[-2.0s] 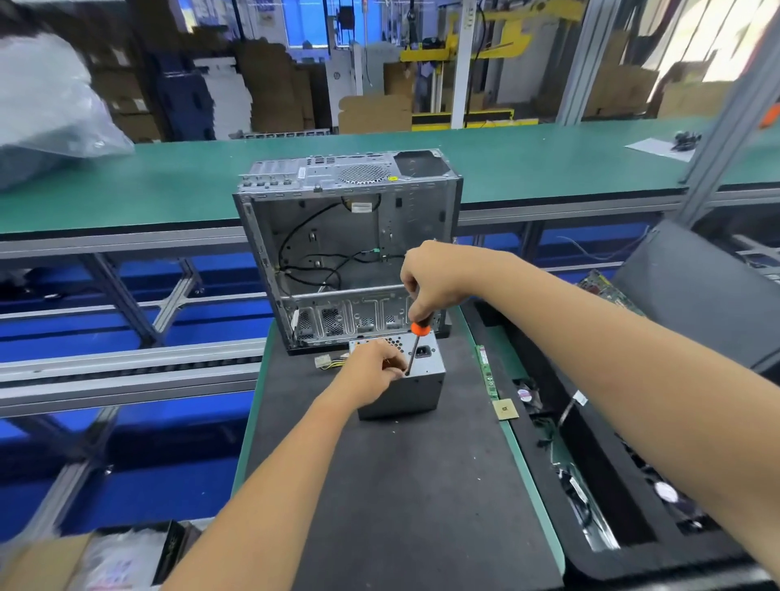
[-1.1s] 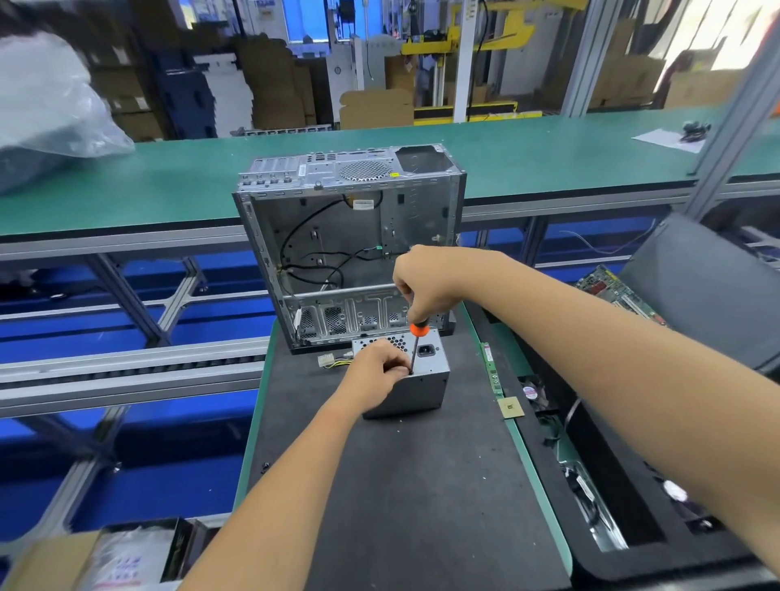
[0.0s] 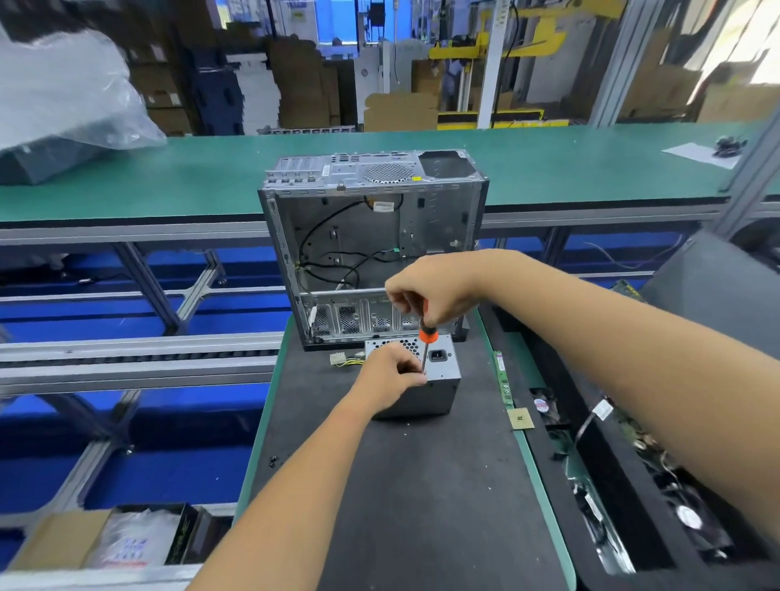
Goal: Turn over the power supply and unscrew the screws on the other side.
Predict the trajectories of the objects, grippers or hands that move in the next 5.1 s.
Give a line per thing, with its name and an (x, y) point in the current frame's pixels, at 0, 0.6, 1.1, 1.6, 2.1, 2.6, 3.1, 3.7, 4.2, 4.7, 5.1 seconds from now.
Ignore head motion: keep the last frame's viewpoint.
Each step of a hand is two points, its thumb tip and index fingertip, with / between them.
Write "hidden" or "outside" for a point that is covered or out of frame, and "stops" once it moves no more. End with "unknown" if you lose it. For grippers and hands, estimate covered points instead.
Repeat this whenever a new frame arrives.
right hand: (426, 320)/(410, 309) (390, 306)/(406, 295) (405, 296)/(424, 293) (399, 302)/(404, 298) (404, 287)/(408, 293) (406, 308)/(396, 288) (404, 283)/(410, 285) (422, 310)/(401, 296) (423, 317)/(406, 295) (420, 314)/(400, 295) (414, 310)/(399, 288)

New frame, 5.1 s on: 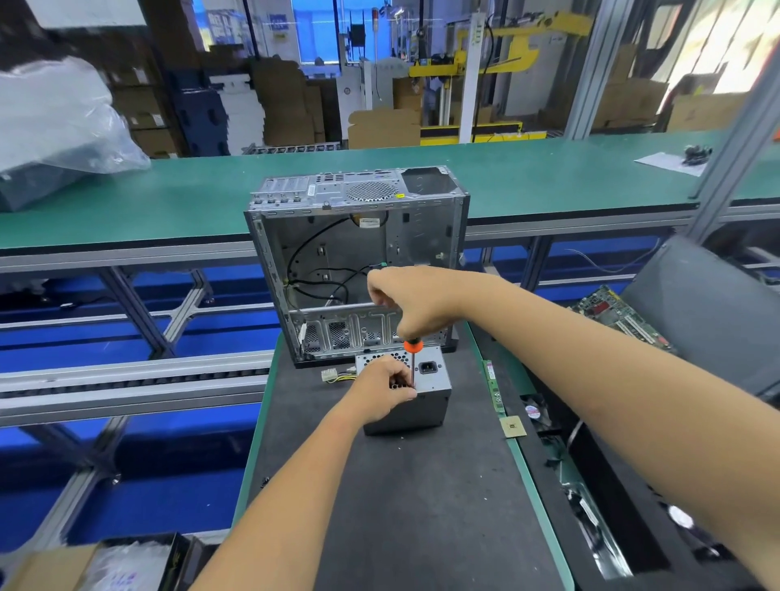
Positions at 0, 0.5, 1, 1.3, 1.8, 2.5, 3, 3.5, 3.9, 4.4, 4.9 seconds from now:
orange and black screwdriver: (413, 346) (415, 346) (416, 346) (417, 344) (416, 344) (417, 348) (427, 347) (425, 350) (429, 349) (431, 346) (436, 342)
right hand: (402, 325)/(386, 304) (402, 330)/(385, 308) (407, 325)/(388, 310) (393, 299)/(399, 297) (395, 300)/(394, 298) (388, 326)/(392, 309) (402, 314)/(413, 306) (402, 334)/(406, 312) (427, 333)/(404, 313) (427, 321)/(411, 315) (432, 326)/(421, 309)

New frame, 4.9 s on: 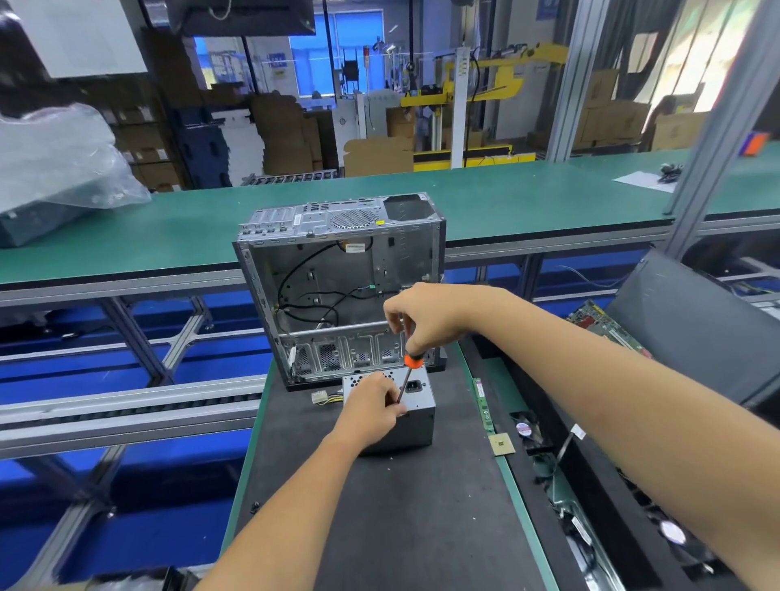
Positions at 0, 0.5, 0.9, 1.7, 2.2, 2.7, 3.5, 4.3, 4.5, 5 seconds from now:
orange and black screwdriver: (413, 361) (423, 345) (392, 352) (277, 478) (275, 457) (384, 334) (400, 339) (400, 341) (394, 345) (391, 343)
left hand: (404, 405)/(394, 407) (406, 399)/(392, 407) (373, 391)/(372, 387) (235, 519)/(245, 512) (243, 508)/(245, 489) (365, 350)/(365, 360) (397, 381)/(400, 381) stops
right hand: (408, 345)/(398, 329) (424, 309)/(427, 313) (403, 347)/(392, 348) (283, 497)/(287, 487) (286, 475)/(294, 469) (393, 335)/(401, 332) (390, 319)/(396, 313) (380, 308)/(402, 311) (377, 304)/(388, 316) (368, 314)/(372, 313)

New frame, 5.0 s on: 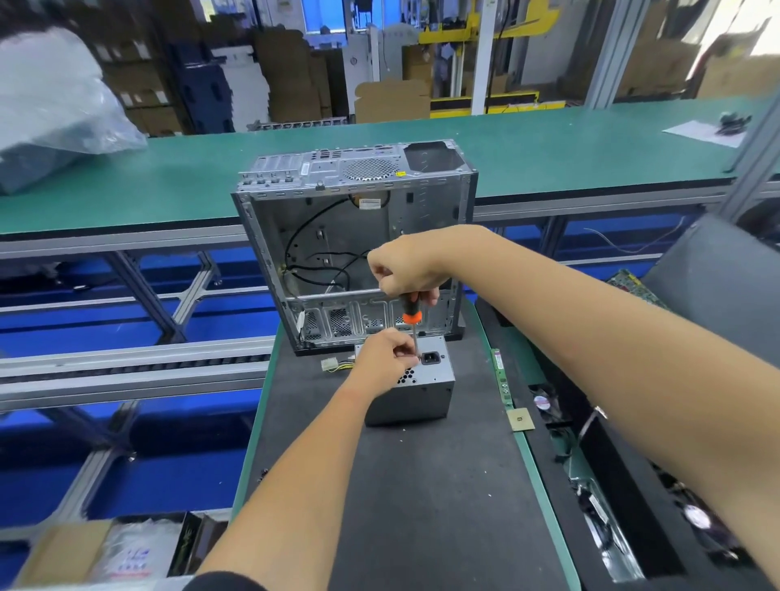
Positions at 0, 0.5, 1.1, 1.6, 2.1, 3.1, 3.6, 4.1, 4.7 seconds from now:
right hand: (386, 281)/(390, 281) (378, 273)/(383, 269) (408, 311)/(389, 276) (388, 289)/(386, 273) (393, 266)/(405, 271) (406, 267)/(402, 263) (394, 287)/(390, 278) (409, 292)/(392, 280) (388, 268)/(404, 264)

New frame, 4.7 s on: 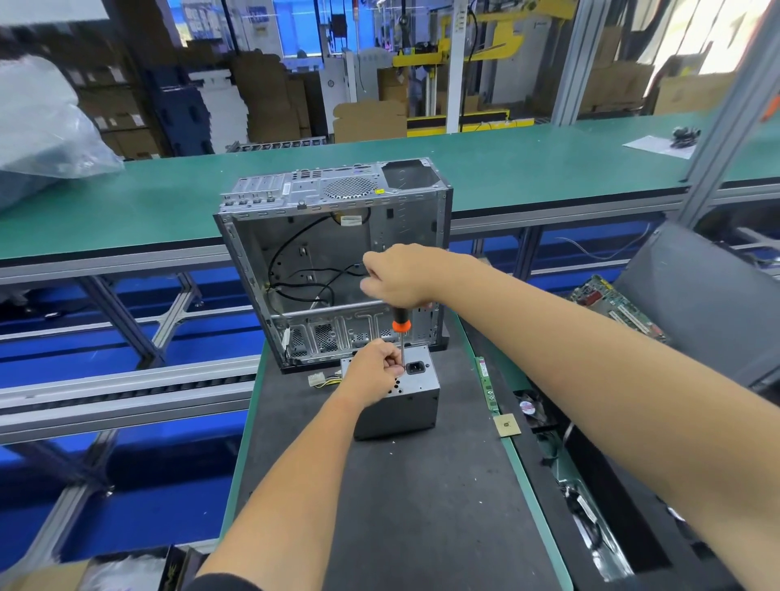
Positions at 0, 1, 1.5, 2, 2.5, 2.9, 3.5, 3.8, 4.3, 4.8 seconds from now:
orange and black screwdriver: (401, 324) (404, 326) (403, 326) (402, 326) (404, 325) (403, 323) (398, 324) (402, 326) (411, 330) (416, 330)
right hand: (370, 282)/(385, 277) (393, 290)/(385, 284) (389, 293)/(381, 283) (392, 302)/(379, 286) (393, 302)/(381, 285) (398, 299)/(383, 283) (385, 301)/(380, 286) (393, 301)/(378, 287) (407, 313)/(399, 296) (411, 303)/(420, 302)

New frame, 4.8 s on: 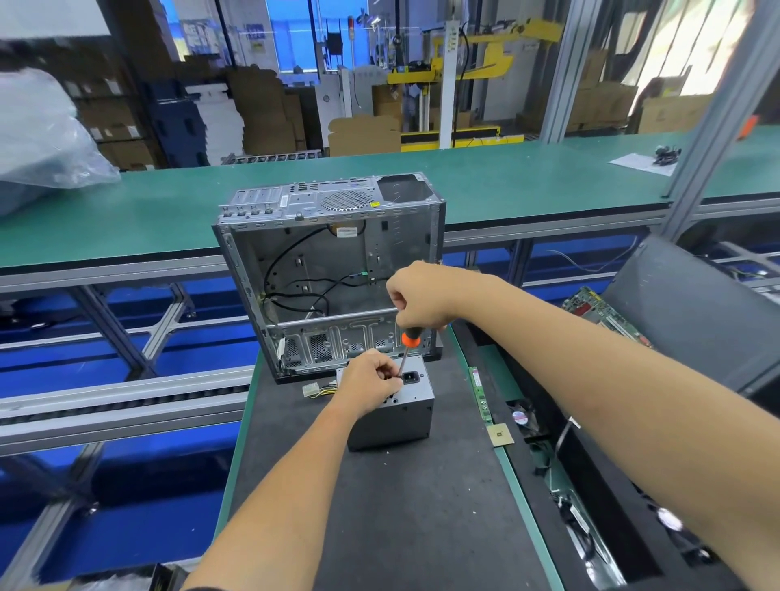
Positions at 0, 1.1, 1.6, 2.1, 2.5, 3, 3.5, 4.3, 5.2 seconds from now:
orange and black screwdriver: (411, 339) (334, 355) (280, 446) (283, 447) (289, 398) (385, 332) (435, 325) (433, 329) (430, 332)
left hand: (397, 381)/(398, 379) (297, 403)/(302, 401) (242, 496)/(258, 490) (259, 491)/(270, 489) (242, 460)/(250, 452) (360, 367)/(362, 364) (415, 369)/(422, 371) stops
right hand: (406, 313)/(414, 312) (346, 364)/(350, 350) (294, 460)/(297, 444) (298, 459)/(303, 448) (305, 404)/(315, 400) (387, 322)/(395, 315) (429, 308)/(437, 306) (425, 309)/(436, 306) (418, 307)/(434, 308)

